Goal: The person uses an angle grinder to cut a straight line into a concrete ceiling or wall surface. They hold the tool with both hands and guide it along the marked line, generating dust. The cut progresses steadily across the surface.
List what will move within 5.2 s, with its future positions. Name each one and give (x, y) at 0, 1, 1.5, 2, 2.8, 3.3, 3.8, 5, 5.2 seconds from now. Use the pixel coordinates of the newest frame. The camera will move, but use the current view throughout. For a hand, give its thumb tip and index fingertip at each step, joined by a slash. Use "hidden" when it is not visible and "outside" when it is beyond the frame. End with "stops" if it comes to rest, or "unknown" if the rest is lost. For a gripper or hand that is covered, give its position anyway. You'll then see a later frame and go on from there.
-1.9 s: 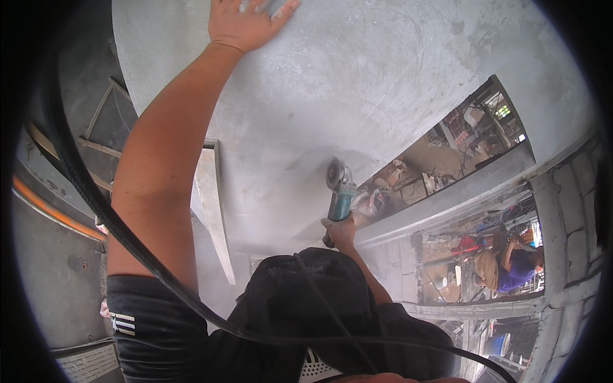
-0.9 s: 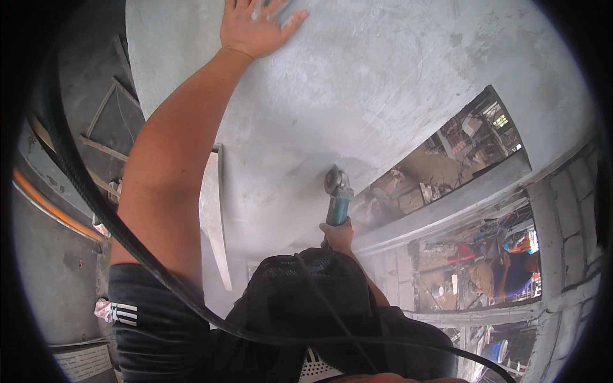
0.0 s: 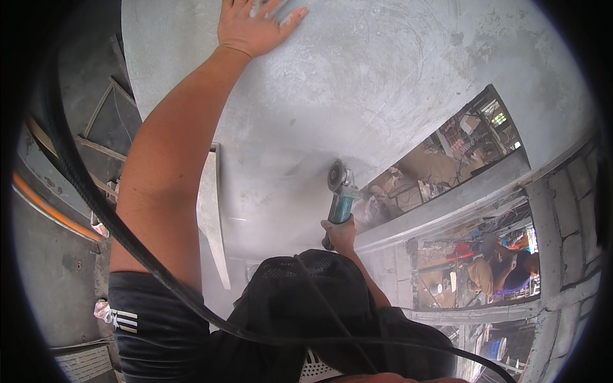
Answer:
teal angle grinder: (341, 198) (341, 198) (340, 198) (344, 198) (343, 197) (343, 193) (345, 194) (338, 224) (335, 223)
right hand: (325, 222)/(342, 216) (323, 221)/(340, 214) (323, 221)/(340, 215) (327, 222)/(344, 216) (326, 221)/(344, 214) (326, 217)/(345, 210) (327, 218)/(345, 212) (325, 249)/(338, 243) (323, 246)/(336, 241)

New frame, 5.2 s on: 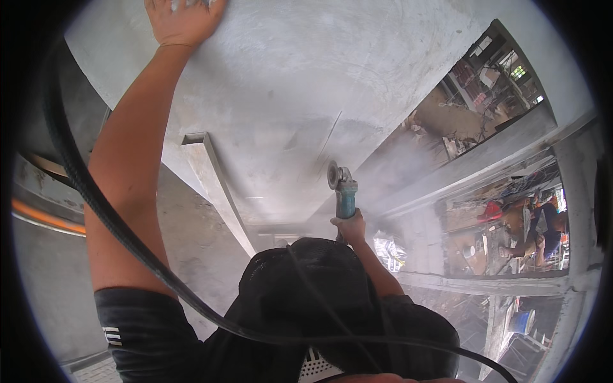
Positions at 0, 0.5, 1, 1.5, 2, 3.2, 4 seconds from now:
right hand: (334, 220)/(349, 212) (334, 212)/(348, 204) (334, 212)/(349, 204) (333, 211)/(348, 203) (333, 211)/(348, 204) (333, 208)/(347, 200) (332, 207)/(347, 199)

